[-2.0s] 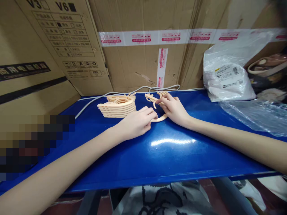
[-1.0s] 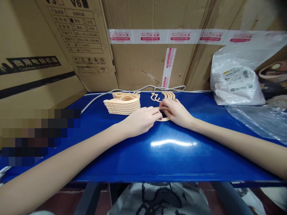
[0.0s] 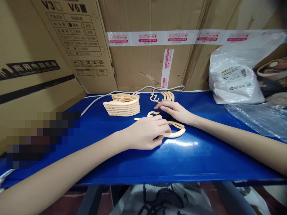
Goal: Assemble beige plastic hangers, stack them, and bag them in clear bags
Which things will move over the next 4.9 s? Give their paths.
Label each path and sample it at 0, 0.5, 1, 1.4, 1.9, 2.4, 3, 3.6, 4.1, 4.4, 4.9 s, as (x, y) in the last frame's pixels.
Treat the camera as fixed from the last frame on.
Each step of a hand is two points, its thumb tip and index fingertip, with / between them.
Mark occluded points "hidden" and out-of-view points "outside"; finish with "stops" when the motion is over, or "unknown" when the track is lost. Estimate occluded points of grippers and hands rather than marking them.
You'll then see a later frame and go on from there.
beige folding plastic hanger: (167, 127) (167, 131) (163, 129) (154, 125) (152, 121) (152, 120) (152, 123) (157, 120) (156, 112) stops
left hand: (163, 136)/(168, 136) (157, 135)/(166, 141) (164, 132)/(155, 125) (150, 120)/(151, 120) (143, 117)/(144, 118) (144, 117)/(145, 118) (147, 118)/(146, 118) (157, 123)/(155, 120) (155, 113)/(151, 116) stops
right hand: (160, 107)/(156, 110) (158, 113)/(158, 114) (174, 93)/(172, 94) (169, 96)/(167, 95) (157, 114)/(157, 114) (156, 115)/(159, 112) (162, 107)/(162, 114) (159, 108)/(160, 109) (161, 105)/(164, 110) (161, 105)/(161, 111) (157, 110)/(161, 112)

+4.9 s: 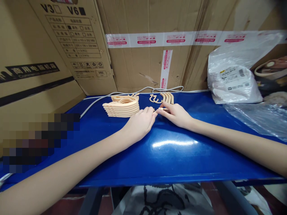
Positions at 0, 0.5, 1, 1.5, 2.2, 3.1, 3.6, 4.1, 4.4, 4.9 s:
beige folding plastic hanger: (156, 112) (157, 112) (158, 112) (158, 113) (160, 115) (158, 117) (159, 118) (160, 119) (159, 124) (154, 125)
left hand: (155, 114)/(152, 116) (155, 115)/(152, 117) (156, 116)/(154, 118) (156, 117)/(154, 118) (158, 120)/(154, 122) (156, 122)/(154, 119) (155, 123)/(154, 119) (164, 123)/(157, 122) (160, 114)/(161, 118) (154, 118)/(157, 115)
right hand: (156, 110)/(161, 112) (157, 110)/(165, 115) (159, 110)/(168, 117) (160, 112)/(170, 116) (161, 118)/(171, 115) (158, 120)/(172, 119) (158, 121)/(174, 120) (163, 122)/(177, 121) (165, 127)/(183, 127) (163, 128)/(168, 131)

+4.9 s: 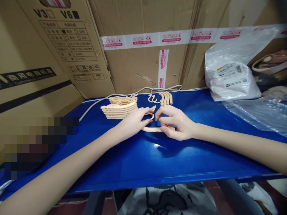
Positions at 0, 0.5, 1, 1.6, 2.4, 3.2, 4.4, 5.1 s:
beige folding plastic hanger: (152, 125) (152, 123) (150, 127) (151, 126) (151, 121) (155, 125) (154, 112) (151, 102)
left hand: (152, 119)/(155, 116) (152, 116)/(153, 113) (151, 118)/(152, 113) (149, 119)/(150, 113) (142, 118)/(151, 114) (145, 121)/(155, 118) (153, 123)/(153, 104) (150, 116)/(150, 93)
right hand: (161, 129)/(167, 132) (156, 125)/(160, 120) (154, 137)/(158, 131) (155, 133)/(151, 129) (163, 118)/(158, 117) (163, 114)/(160, 114) (159, 103)/(166, 113) (169, 90)/(160, 109)

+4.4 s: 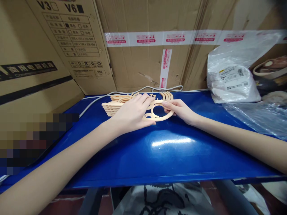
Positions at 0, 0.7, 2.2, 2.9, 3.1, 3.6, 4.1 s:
beige folding plastic hanger: (156, 111) (153, 101) (122, 99) stops
left hand: (155, 122)/(155, 103) (152, 114)/(153, 91) (119, 105)/(122, 91) (119, 104)/(123, 92) (119, 104)/(123, 91) (111, 106)/(116, 90) (111, 102)/(116, 91)
right hand: (162, 102)/(167, 113) (172, 90)/(162, 108) unknown

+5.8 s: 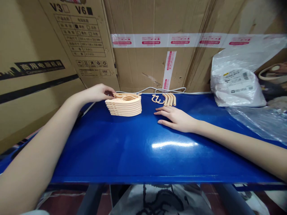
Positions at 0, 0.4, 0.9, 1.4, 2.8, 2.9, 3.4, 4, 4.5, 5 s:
left hand: (115, 99)/(116, 99) (115, 99)/(116, 99) (116, 101)/(117, 100) (116, 102)/(117, 102) (113, 103)/(115, 104) (113, 103)/(115, 104) (114, 102)/(116, 103) (130, 82)/(131, 77) (159, 126)/(161, 119) (160, 126)/(160, 120)
right hand: (159, 122)/(154, 115) (159, 123)/(154, 115) (159, 122)/(154, 115) (159, 123)/(154, 115) (158, 123)/(154, 115) (158, 122)/(154, 115) (158, 122)/(154, 115) (158, 123)/(154, 115) (170, 104)/(169, 99) (179, 102)/(181, 100)

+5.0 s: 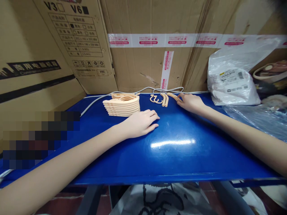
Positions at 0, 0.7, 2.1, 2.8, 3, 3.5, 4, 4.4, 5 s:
pair of beige hanger arms: (175, 98) (161, 117) (165, 126) (166, 127) (166, 127) (166, 127) (167, 127) (168, 128) (166, 130)
beige hanger center connector: hidden hidden hidden (151, 99) (151, 99) (149, 98) (150, 97) (149, 106) (148, 106)
left hand: (158, 125)/(159, 120) (157, 119)/(160, 112) (159, 128)/(159, 126) (159, 129)/(159, 126) (160, 129)/(159, 126) (160, 128)/(160, 126) (160, 128)/(160, 125) (161, 129)/(159, 126) (161, 133)/(160, 128)
right hand: (177, 101)/(179, 99) (167, 122)/(161, 113) (131, 101)/(130, 102) (149, 99)/(152, 95) (147, 103)/(151, 96) (149, 102)/(153, 98) (152, 96)/(155, 99) (165, 99)/(167, 103) (150, 104)/(154, 106)

